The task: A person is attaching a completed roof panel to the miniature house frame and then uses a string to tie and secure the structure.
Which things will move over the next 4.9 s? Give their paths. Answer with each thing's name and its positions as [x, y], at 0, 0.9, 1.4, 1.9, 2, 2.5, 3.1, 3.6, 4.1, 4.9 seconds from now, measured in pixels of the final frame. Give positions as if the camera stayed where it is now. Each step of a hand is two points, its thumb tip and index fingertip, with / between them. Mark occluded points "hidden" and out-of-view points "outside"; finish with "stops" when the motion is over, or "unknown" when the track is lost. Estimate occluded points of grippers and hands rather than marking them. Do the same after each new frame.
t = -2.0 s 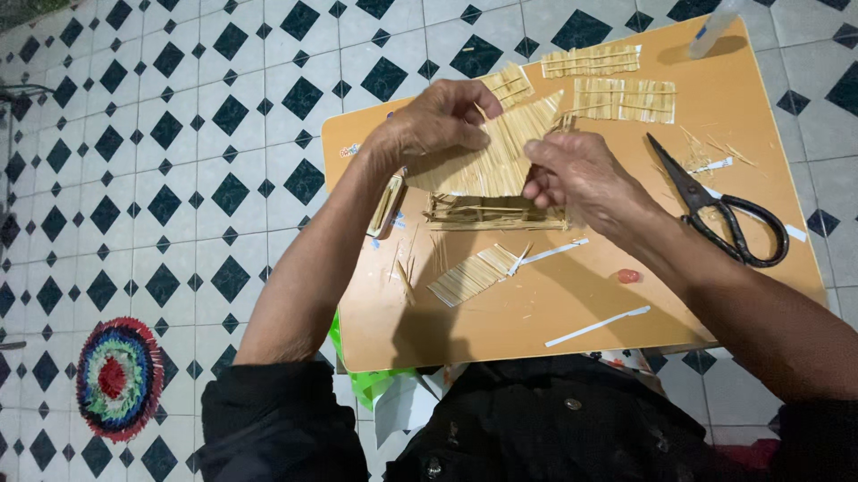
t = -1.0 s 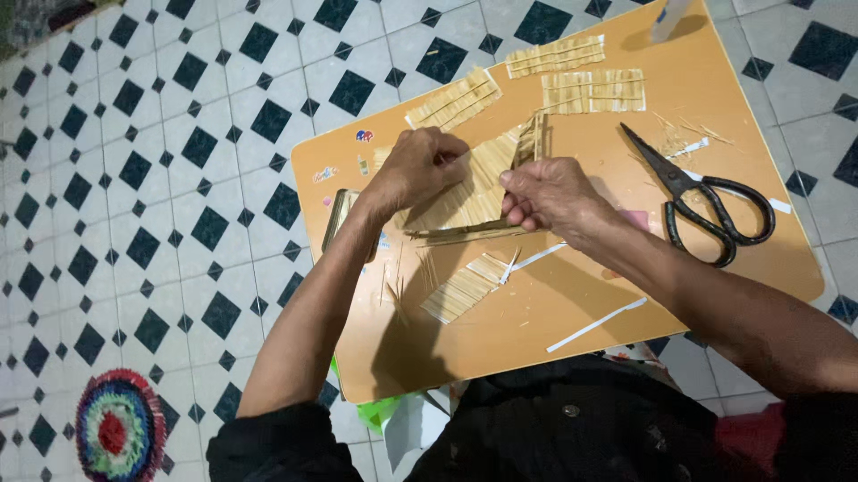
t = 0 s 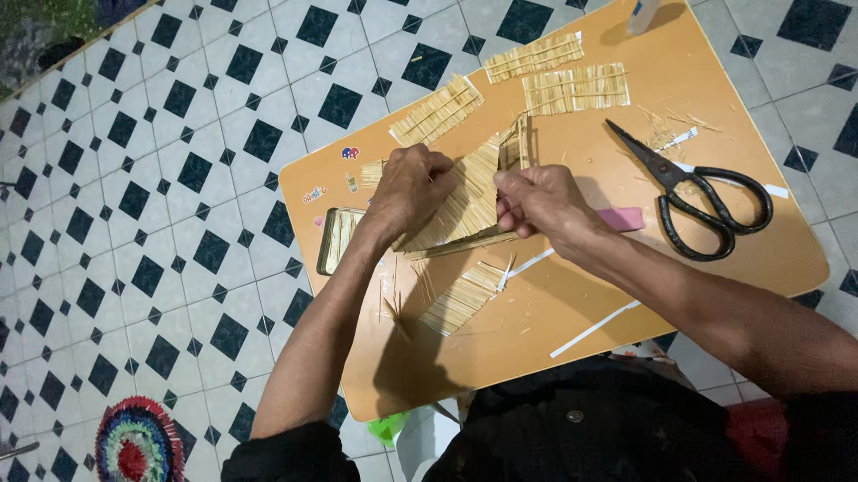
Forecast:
large angular bamboo-stick roof panel: [465, 201] [465, 199] [466, 199] [463, 200] [462, 200] [461, 201] [459, 202] [456, 197] [470, 242] [461, 241]
left hand: [448, 182]/[452, 178] [441, 177]/[452, 180] [447, 179]/[458, 173] [441, 178]/[454, 174] [436, 179]/[451, 176] [423, 184]/[434, 180] [429, 192]/[435, 185] [419, 194]/[424, 185] [460, 248]/[459, 246] [487, 264]/[437, 289]
right hand: [497, 175]/[494, 198] [500, 194]/[496, 201] [500, 193]/[499, 202] [500, 194]/[502, 207] [501, 196]/[502, 208] [494, 196]/[500, 207] [494, 191]/[501, 202] [490, 175]/[496, 188] [488, 187]/[493, 190] [691, 231]/[706, 190]

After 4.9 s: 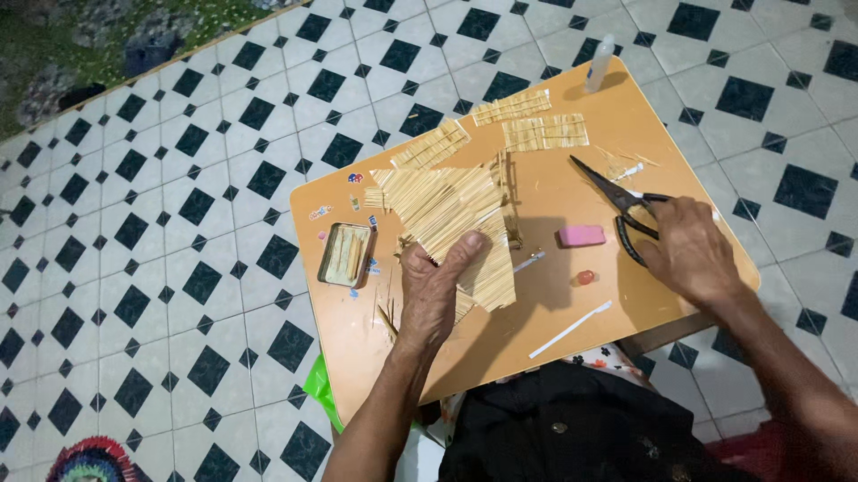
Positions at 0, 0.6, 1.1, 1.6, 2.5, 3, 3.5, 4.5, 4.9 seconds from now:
large angular bamboo-stick roof panel: [456, 221] [435, 210] [431, 198] [430, 192] [428, 198] [431, 196] [426, 200] stops
black scissors: [633, 206] [633, 204] [668, 194] [540, 271] [527, 274] [525, 274] [529, 279] stops
left hand: [476, 240]/[435, 262] [453, 228]/[409, 253] [453, 215]/[408, 255] [459, 201]/[451, 197] [453, 201]/[434, 194] [457, 201]/[436, 201] [453, 209]/[432, 205] [463, 201]/[435, 203] [456, 192]/[431, 194]
right hand: [644, 240]/[654, 208] [652, 244]/[663, 215] [680, 225]/[671, 212] [562, 268]/[537, 267] [523, 307]/[523, 283] [521, 309]/[525, 281] [525, 312]/[526, 285] [525, 321]/[531, 294] [523, 318]/[540, 295]

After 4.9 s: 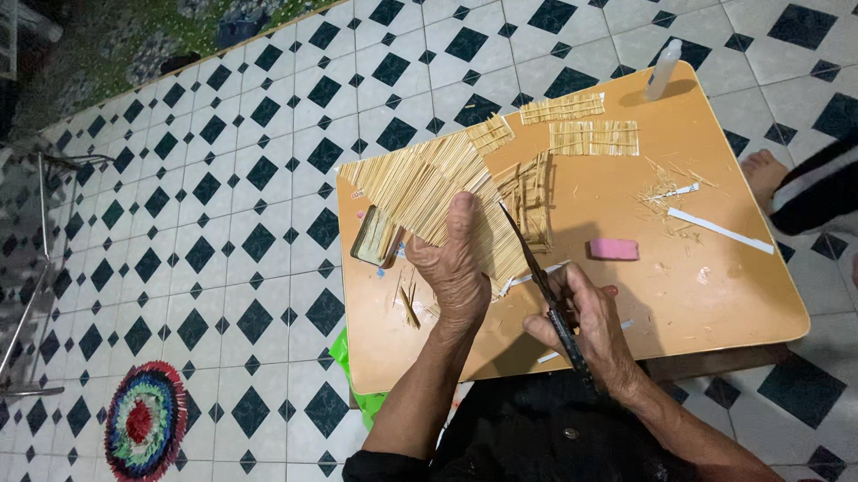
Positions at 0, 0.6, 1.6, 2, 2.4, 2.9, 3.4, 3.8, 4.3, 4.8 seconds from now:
large angular bamboo-stick roof panel: [442, 191] [438, 201] [437, 200] [446, 203] [449, 207] [449, 206] stops
left hand: [472, 188]/[451, 188] [473, 195]/[432, 203] [475, 197]/[445, 206] [492, 204]/[456, 202] [485, 208]/[455, 214] [484, 209]/[460, 206] [493, 204]/[472, 204] [492, 212]/[471, 212] [494, 212]/[473, 219] [477, 224]/[475, 220]
right hand: [525, 319]/[547, 299] [525, 339]/[544, 303] [522, 323]/[550, 305] [519, 333]/[546, 296] [525, 315]/[553, 301] [521, 315]/[549, 307] stops

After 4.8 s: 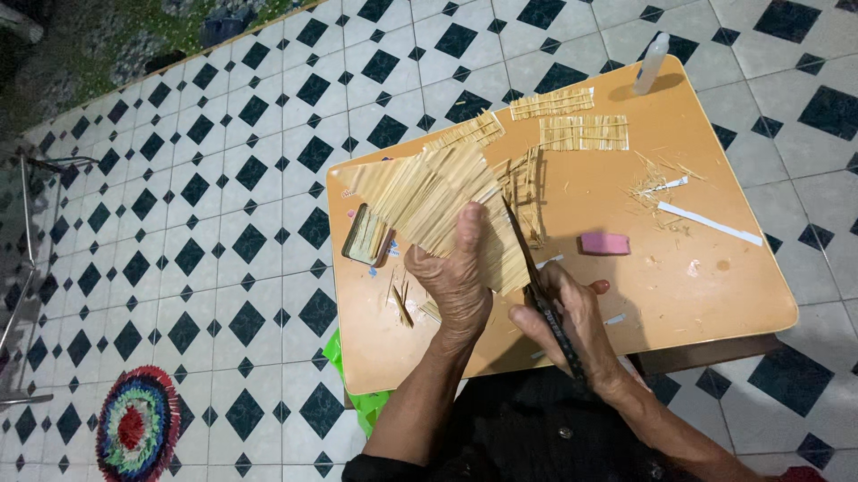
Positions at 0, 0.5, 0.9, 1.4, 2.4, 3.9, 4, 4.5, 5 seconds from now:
large angular bamboo-stick roof panel: [445, 202] [462, 208] [466, 211] [460, 213] stops
left hand: [467, 221]/[464, 217] [494, 237]/[473, 227] [500, 241]/[478, 230] [502, 241]/[478, 231] [487, 236]/[470, 236] [496, 230]/[482, 229] [501, 221]/[480, 217] [518, 228]/[464, 232] [511, 223]/[457, 222]

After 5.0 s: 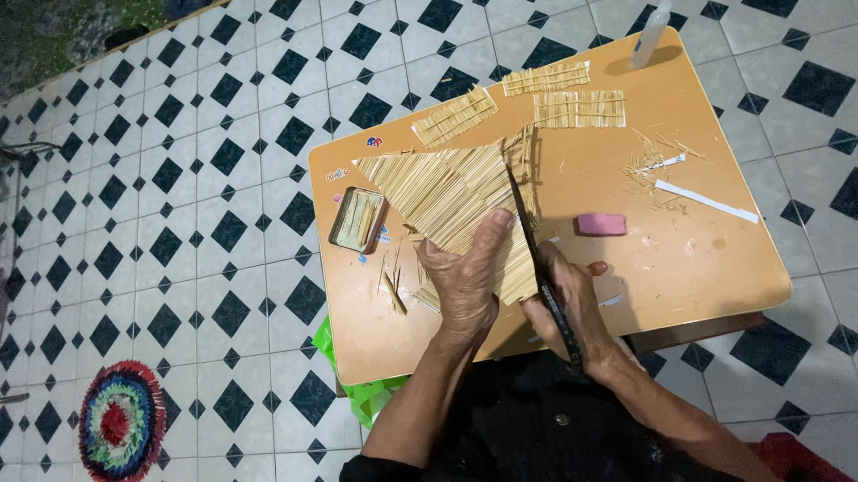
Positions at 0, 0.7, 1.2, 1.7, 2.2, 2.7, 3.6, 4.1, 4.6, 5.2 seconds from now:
large angular bamboo-stick roof panel: [461, 202] [461, 207] [472, 216] [468, 215] [466, 217] [467, 218] [472, 223] [468, 223] [466, 217] [478, 221]
black scissors: [539, 265] [536, 264] [541, 261] [536, 257] [532, 253] [530, 253] [535, 255] [536, 253] [555, 256] [547, 247]
left hand: [514, 206]/[454, 206] [512, 216]/[459, 213] [524, 222]/[468, 227] [522, 219]/[484, 206] [467, 219]/[473, 201] [501, 226]/[460, 226] [508, 231]/[472, 238] [502, 223]/[478, 227] [468, 214]/[481, 210] [513, 225]/[490, 232]
right hand: [522, 283]/[531, 282] [513, 296]/[530, 277] [520, 291]/[531, 273] [525, 295]/[533, 276] [523, 284]/[535, 271] [517, 287]/[530, 280] [518, 288]/[530, 279] [516, 283]/[532, 272] [539, 289]/[554, 270] [555, 275]/[552, 257]

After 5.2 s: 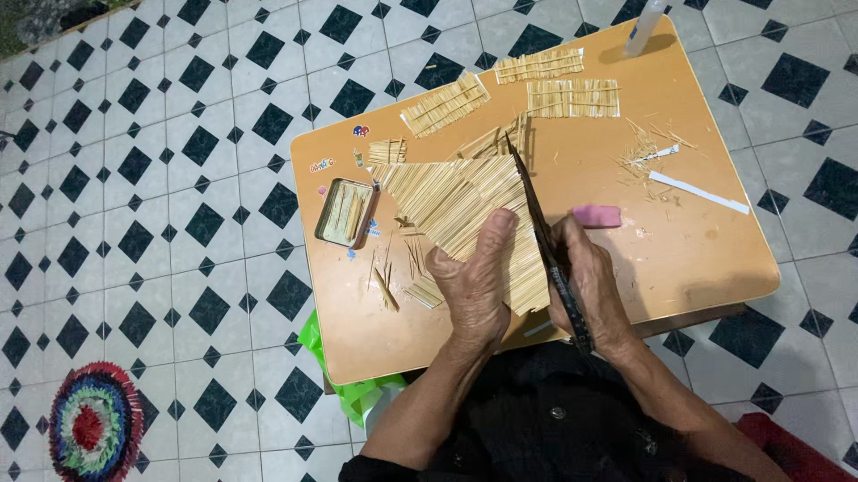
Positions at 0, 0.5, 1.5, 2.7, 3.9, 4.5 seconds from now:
large angular bamboo-stick roof panel: [476, 214] [476, 217] [481, 221] [436, 200] [439, 200] [444, 199]
black scissors: [547, 241] [543, 242] [544, 245] [549, 295] [541, 286] [694, 237]
left hand: [513, 219]/[488, 226] [515, 209]/[489, 205] [516, 222]/[498, 221] [481, 198]/[449, 207] [473, 193]/[429, 221] [467, 198]/[433, 210]
right hand: [555, 270]/[552, 251] [541, 280]/[548, 254] [532, 292]/[549, 256] [528, 323]/[550, 306] [523, 307]/[551, 308] [661, 260]/[710, 248]

